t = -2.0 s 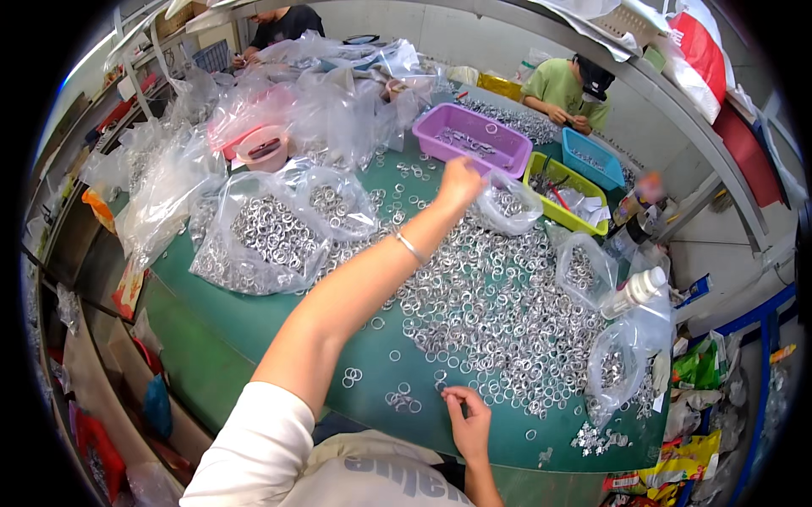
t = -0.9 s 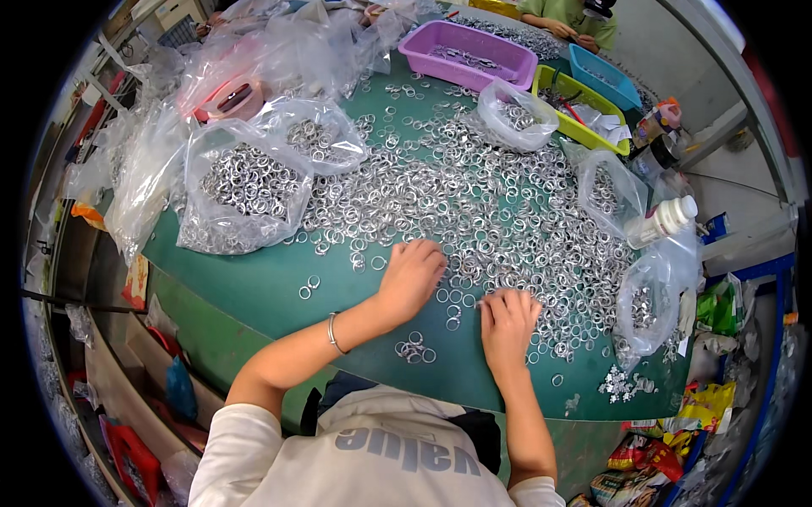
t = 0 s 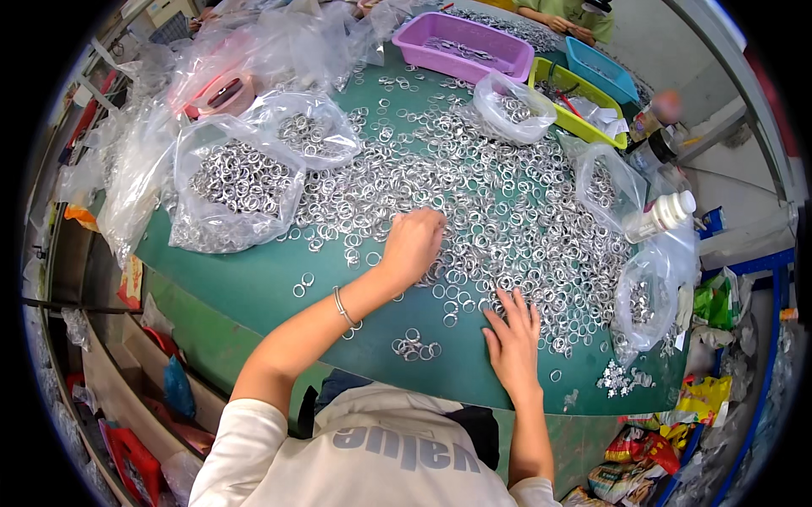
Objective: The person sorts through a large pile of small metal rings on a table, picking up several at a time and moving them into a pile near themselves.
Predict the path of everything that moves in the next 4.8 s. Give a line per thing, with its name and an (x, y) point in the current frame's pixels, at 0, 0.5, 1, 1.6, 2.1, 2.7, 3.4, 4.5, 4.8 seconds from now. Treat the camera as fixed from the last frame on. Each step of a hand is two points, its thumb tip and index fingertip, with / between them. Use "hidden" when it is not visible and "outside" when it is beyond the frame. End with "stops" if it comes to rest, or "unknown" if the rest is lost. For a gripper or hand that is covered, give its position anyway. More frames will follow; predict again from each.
left hand: (436, 234)/(443, 225) (468, 323)/(475, 310) (453, 332)/(457, 325) (436, 361)/(451, 350) (445, 320)/(453, 299) (407, 348)/(427, 332) (407, 302)/(419, 273) (411, 302)/(415, 293) (423, 323)/(430, 313)
right hand: (488, 330)/(491, 312) (501, 288)/(508, 277) (505, 295)/(514, 285) (476, 316)/(482, 305) (470, 307)/(476, 300) (462, 345)/(460, 331) (438, 309)/(434, 284) (451, 320)/(451, 297) (467, 316)/(465, 295)

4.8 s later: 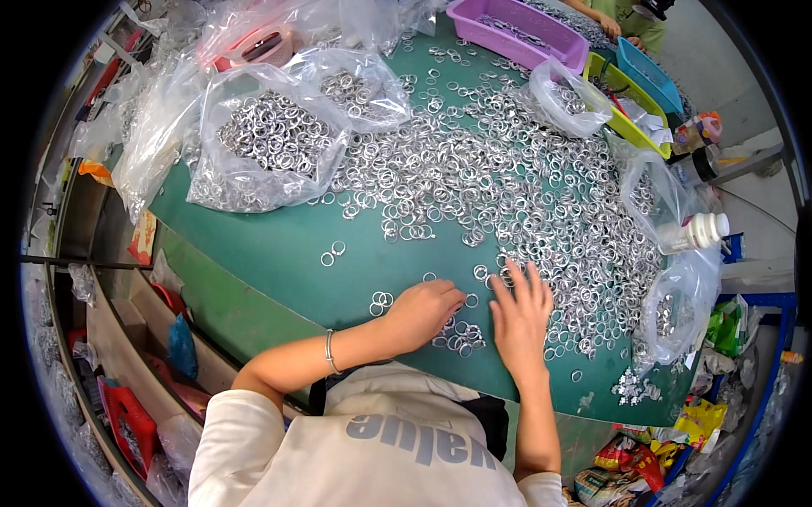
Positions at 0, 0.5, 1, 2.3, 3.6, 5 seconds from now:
left hand: (454, 306)/(462, 297) (469, 280)/(473, 273) (424, 292)/(439, 280) (445, 321)/(460, 307) (495, 283)/(515, 269) (466, 326)/(478, 321)
right hand: (499, 304)/(500, 283) (487, 337)/(488, 313) (507, 326)/(497, 304) (677, 309)/(681, 306) (505, 337)/(517, 315) (511, 331)/(517, 323)

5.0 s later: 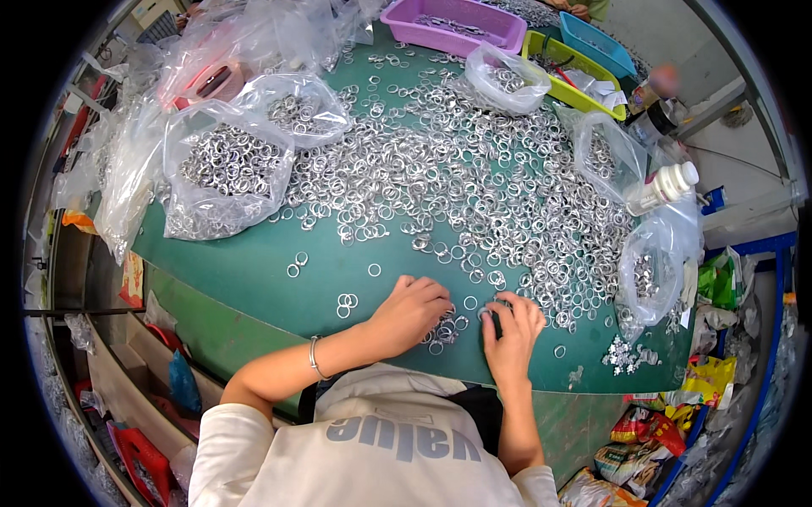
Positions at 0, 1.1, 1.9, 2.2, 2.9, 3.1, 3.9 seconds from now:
left hand: (437, 317)/(448, 310) (421, 301)/(427, 292) (420, 301)/(428, 291) (413, 290)/(421, 280) (439, 295)/(451, 284) (434, 299)/(453, 287) (448, 297)/(458, 287)
right hand: (484, 316)/(489, 307) (499, 304)/(497, 296) (457, 242)/(450, 231) (493, 322)/(495, 308) (471, 329)/(470, 311) (471, 333)/(471, 311) (458, 305)/(453, 285)

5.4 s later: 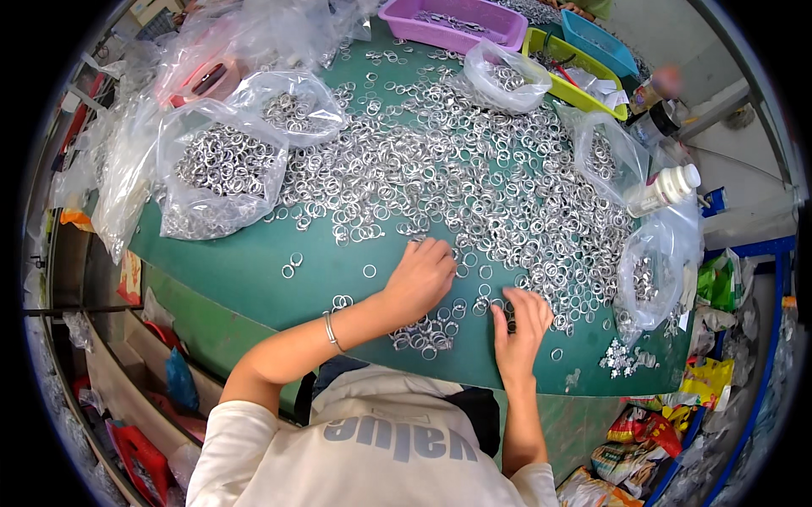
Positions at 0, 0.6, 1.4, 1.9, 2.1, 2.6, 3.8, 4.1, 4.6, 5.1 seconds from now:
left hand: (448, 279)/(456, 264) (441, 279)/(448, 270) (454, 279)/(464, 259) (435, 278)/(453, 261) (445, 292)/(458, 279) (442, 266)/(458, 265) (455, 303)/(463, 295) (354, 161)/(363, 156) (422, 307)/(448, 291) (388, 374)/(409, 378)
right hand: (491, 310)/(500, 294) (478, 312)/(483, 298) (591, 208)/(576, 197) (490, 318)/(493, 297) (475, 316)/(479, 296) (475, 293)/(473, 285) (467, 308)/(465, 298) (487, 300)/(488, 287) (475, 327)/(474, 307) (429, 337)/(427, 304)

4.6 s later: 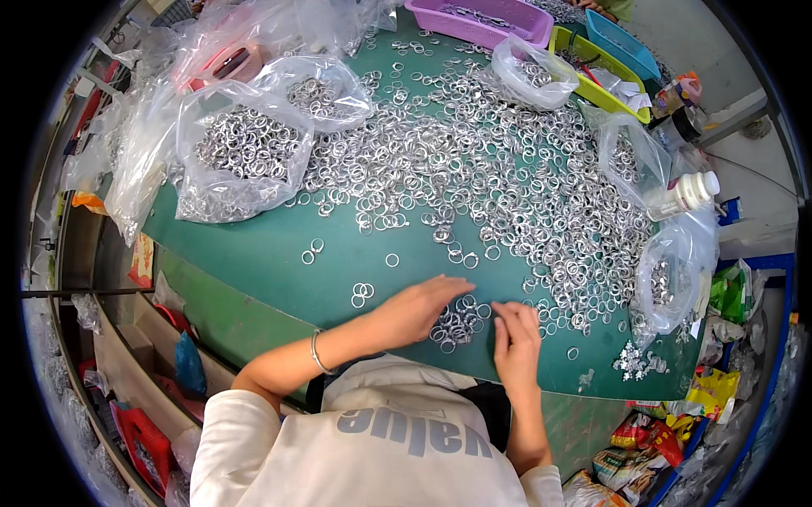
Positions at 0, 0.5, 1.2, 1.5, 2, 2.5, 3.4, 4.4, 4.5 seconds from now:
small bunch of silver metal rings: (458, 322) (435, 324) (441, 320) (452, 321) (438, 318) (441, 318) (449, 319) stops
left hand: (442, 299)/(469, 284) (403, 365)/(424, 371) (423, 344)/(449, 365) (427, 346)/(453, 365) (429, 341)/(457, 364) (432, 350)/(456, 366) (430, 332)/(431, 326) (420, 339)/(429, 331) (422, 337)/(429, 328)
right hand: (493, 322)/(494, 302) (448, 329)/(448, 296) (464, 331)/(455, 310) (499, 321)/(487, 294) (450, 321)/(448, 290) (460, 328)/(458, 313) (478, 334)/(480, 321) (548, 156)/(538, 160) (555, 122)/(546, 113)

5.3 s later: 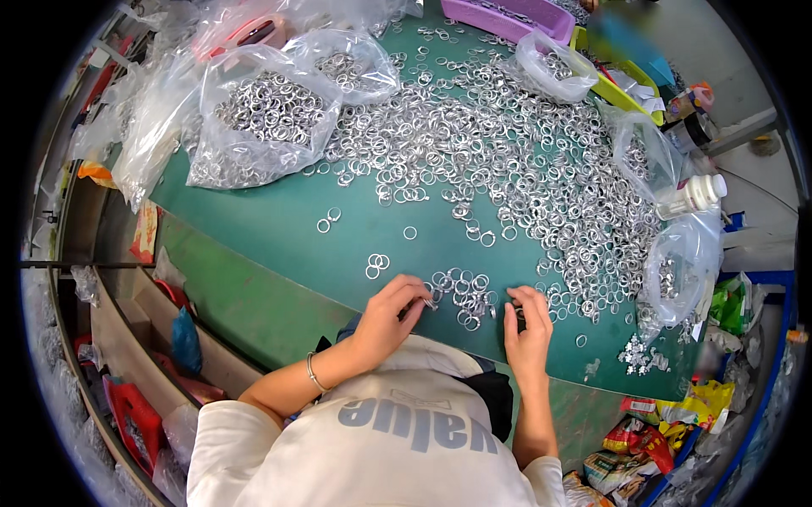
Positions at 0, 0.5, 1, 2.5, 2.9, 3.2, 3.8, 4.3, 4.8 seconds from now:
small bunch of silver metal rings: (462, 295) (462, 295) (462, 295) (452, 294) (438, 298) (425, 331) (416, 345) (270, 138) hidden
left hand: (420, 303)/(427, 294) (414, 301)/(420, 285) (416, 312)/(429, 301) (438, 324)/(465, 348) (425, 304)/(467, 344) (416, 307)/(454, 331) (429, 329)/(441, 340) (259, 122)/(267, 121) (311, 106)/(309, 83)
right hand: (507, 309)/(509, 295) (523, 319)/(526, 301) (517, 321)/(520, 305) (461, 310)/(475, 266) (426, 326)/(417, 292) (428, 352)/(415, 328) (427, 369)/(409, 364) (461, 312)/(453, 303) (542, 279)/(551, 259)

